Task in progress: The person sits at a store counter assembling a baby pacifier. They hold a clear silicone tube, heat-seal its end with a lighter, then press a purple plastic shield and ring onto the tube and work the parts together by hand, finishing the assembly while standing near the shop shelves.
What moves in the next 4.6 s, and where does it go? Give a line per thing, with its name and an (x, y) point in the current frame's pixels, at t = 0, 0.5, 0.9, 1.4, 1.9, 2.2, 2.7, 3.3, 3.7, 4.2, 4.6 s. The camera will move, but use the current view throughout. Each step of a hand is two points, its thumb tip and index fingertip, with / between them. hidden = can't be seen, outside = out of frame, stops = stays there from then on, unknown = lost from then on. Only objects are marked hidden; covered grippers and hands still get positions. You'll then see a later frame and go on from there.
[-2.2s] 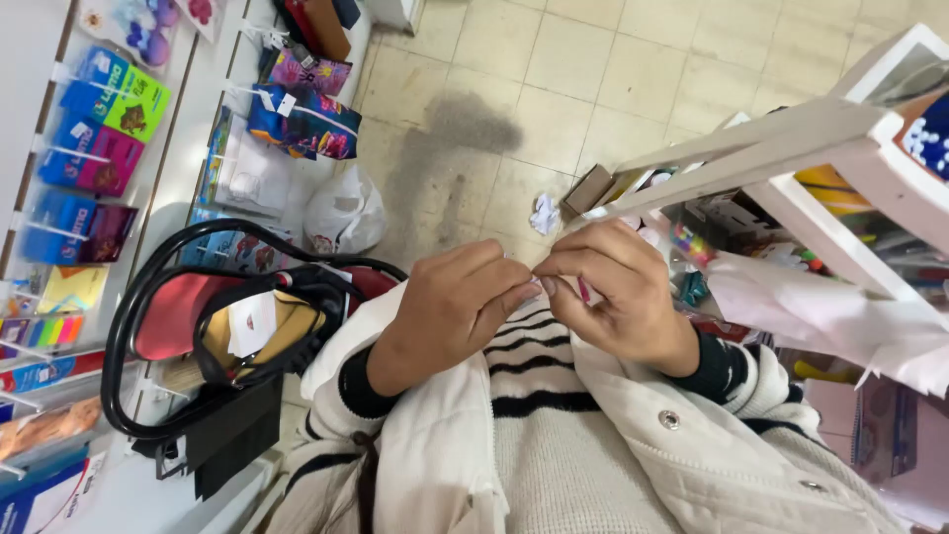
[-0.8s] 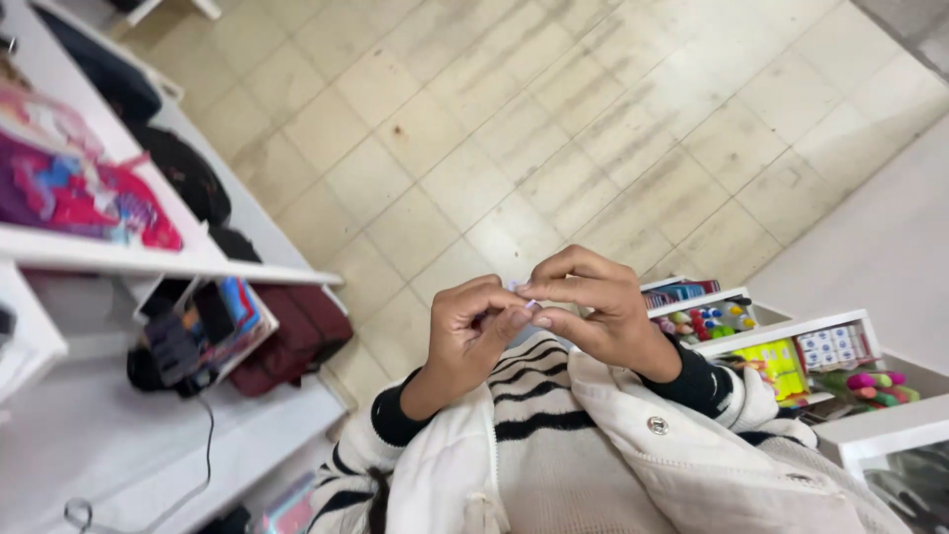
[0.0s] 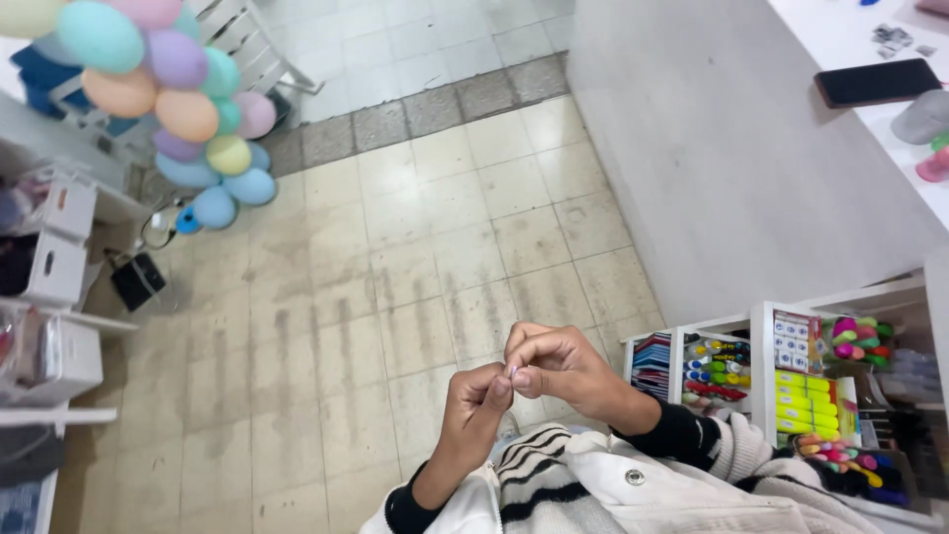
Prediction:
small purple plastic cap: hidden hidden (640, 22) outside outside outside outside outside outside outside outside
purple plastic ring with stem: hidden (627, 127) (684, 10) outside outside outside outside outside outside outside outside
left hand: (503, 379)/(512, 404) (569, 146)/(582, 152) (662, 27)/(651, 28) outside outside outside outside outside outside outside outside
right hand: (517, 382)/(512, 384) (634, 149)/(624, 153) (691, 38)/(682, 41) outside outside outside outside outside outside outside outside

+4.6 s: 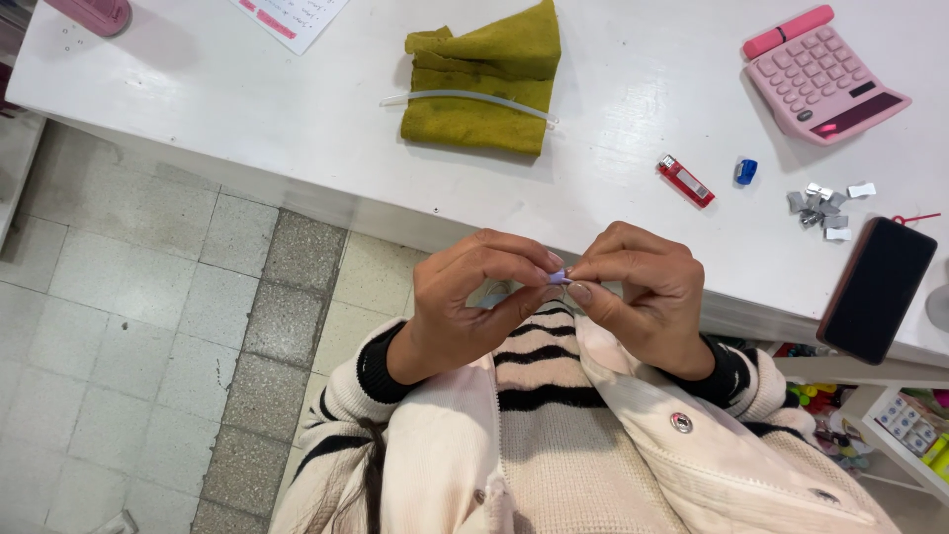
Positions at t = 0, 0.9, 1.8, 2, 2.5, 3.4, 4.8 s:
small purple plastic cap: (556, 277) (557, 301) (554, 314) (555, 313) (551, 310) hidden hidden
purple plastic ring with stem: (569, 280) (574, 302) hidden hidden hidden (602, 207) (602, 207)
red lighter: (685, 179) (685, 179) (685, 179) (685, 179) (685, 179) (677, 173) (624, 146)
translucent silicone stick: (472, 95) (472, 95) (472, 95) (472, 95) (472, 95) (472, 95) (513, 126)
left hand: (554, 287)/(540, 274) (563, 315)/(546, 295) (558, 326)/(546, 302) (559, 326)/(548, 302) (557, 325)/(545, 297) (531, 163)/(533, 153) (556, 111)/(548, 89)
right hand: (573, 286)/(570, 271) (574, 309)/(587, 307) (574, 316)/(581, 319) (575, 316)/(585, 321) (569, 321)/(571, 320) (667, 185)/(687, 171) (602, 136)/(613, 134)

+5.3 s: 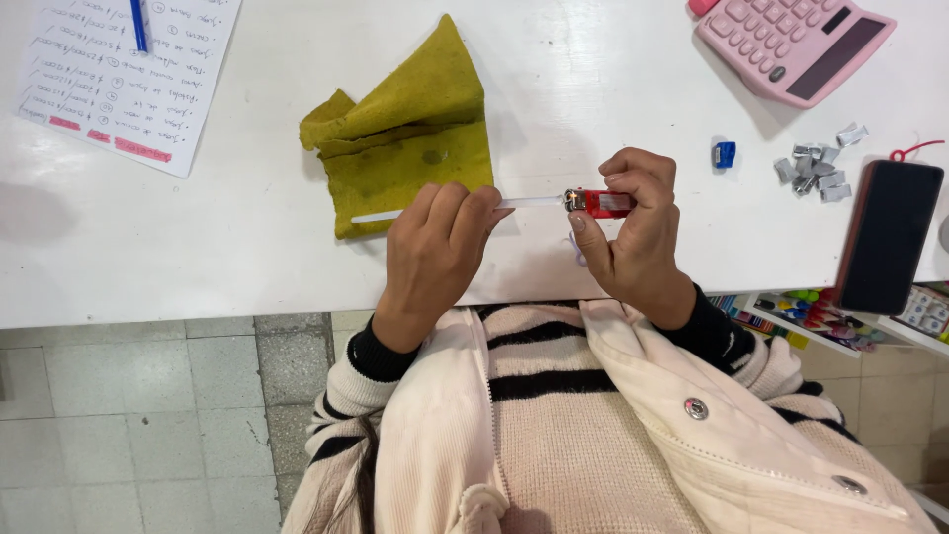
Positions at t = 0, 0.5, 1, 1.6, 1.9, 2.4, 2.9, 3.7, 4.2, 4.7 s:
red lighter: (601, 202) (604, 206) (604, 212) (607, 213) (607, 214) (607, 216) (608, 212) (610, 213) (602, 217) (613, 218)
right hand: (574, 207)/(615, 177) (570, 210)/(618, 184) (572, 216)/(622, 197) (574, 216)/(625, 203) (573, 218)/(625, 205) (573, 220)/(624, 205) (576, 215)/(627, 203) (578, 215)/(625, 204) (569, 220)/(616, 207) (581, 219)/(627, 209)

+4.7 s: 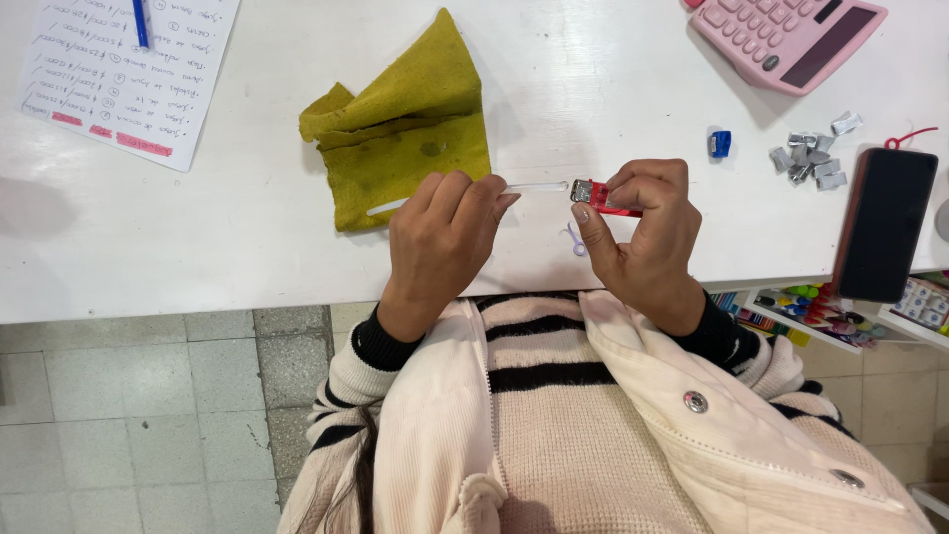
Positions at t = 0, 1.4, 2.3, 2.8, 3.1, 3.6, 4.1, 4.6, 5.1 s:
translucent silicone stick: (467, 193) (470, 193) (480, 195) (488, 203) stops
left hand: (513, 195)/(495, 183) (518, 196)/(500, 185) (524, 193)/(505, 186) (531, 201)/(513, 193) stops
right hand: (576, 203)/(621, 191) (580, 203)/(624, 194) (584, 208)/(633, 201) (588, 213)/(637, 206) (587, 211)/(637, 208) (586, 210)/(638, 205) (586, 213)/(640, 209) stops

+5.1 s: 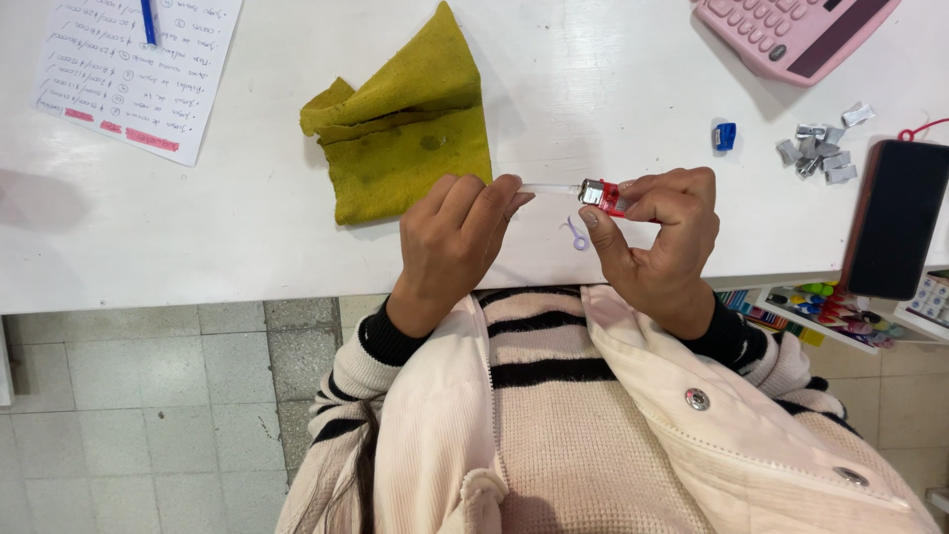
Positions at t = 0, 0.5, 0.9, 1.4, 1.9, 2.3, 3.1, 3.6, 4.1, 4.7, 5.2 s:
red lighter: (615, 199) (616, 195) (616, 197) (618, 193) (618, 193) (617, 194) (613, 195) (597, 157) (592, 127) stops
translucent silicone stick: (486, 193) (485, 191) (484, 192) (485, 193) (485, 194) (485, 194) (484, 195) (494, 195) (535, 249) (622, 171) (589, 172)
left hand: (527, 194)/(511, 181) (527, 191)/(508, 183) (527, 192)/(508, 184) (530, 195)/(509, 188) (530, 193)/(508, 187) (529, 195)/(508, 189) (529, 195)/(508, 189) (527, 195)/(507, 187) (550, 215)/(544, 196) (517, 198)/(533, 191) (519, 192)/(533, 163)
right hand: (584, 209)/(637, 206) (585, 208)/(636, 202) (585, 209)/(636, 204) (587, 201)/(636, 200) (588, 200)/(638, 202) (587, 202)/(636, 204) (581, 206)/(634, 209) (566, 172)/(608, 145) (551, 223)/(541, 190) (603, 116)/(604, 95) (586, 178)/(565, 150)

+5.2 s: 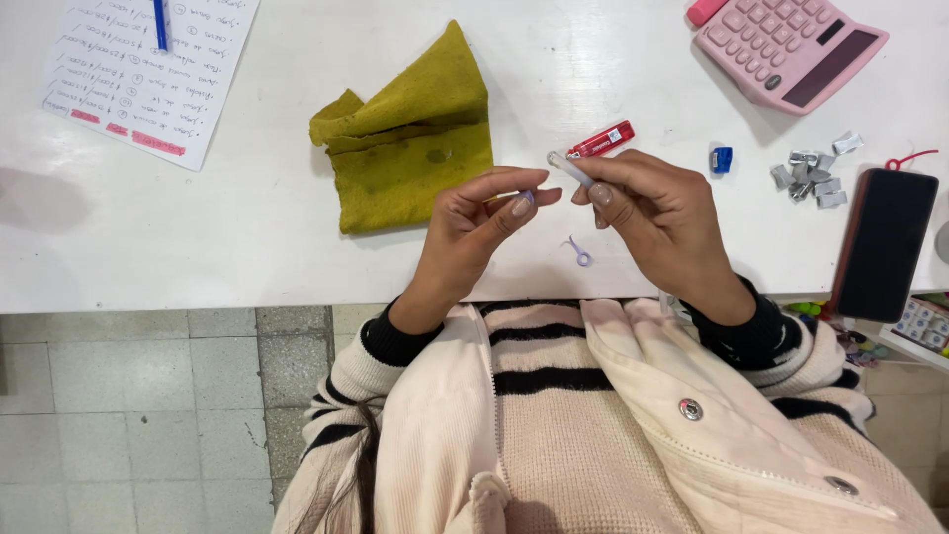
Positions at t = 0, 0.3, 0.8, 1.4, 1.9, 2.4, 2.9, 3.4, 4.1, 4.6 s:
small purple plastic cap: (528, 194) (539, 193) (541, 203) (538, 195) (535, 195) (532, 195) (531, 193) (534, 194) (524, 182) (488, 186)
translucent silicone stick: (596, 188) (584, 203) (584, 210) (572, 215) (570, 215) (570, 216) (576, 214) (594, 208) (650, 193) (651, 223)
left hand: (527, 206)/(541, 177) (524, 203)/(532, 181) (531, 214)/(539, 193) (527, 209)/(533, 198) (525, 210)/(526, 199) (524, 209)/(524, 198) (523, 206)/(524, 196) (529, 209)/(527, 197) (518, 197)/(531, 170) (489, 198)/(489, 175)
right hand: (593, 194)/(574, 166) (587, 210)/(570, 182) (589, 218)/(573, 192) (575, 224)/(565, 199) (571, 224)/(564, 197) (572, 227)/(570, 200) (580, 225)/(573, 197) (606, 210)/(605, 195) (645, 199)/(641, 183) (591, 225)/(583, 206)

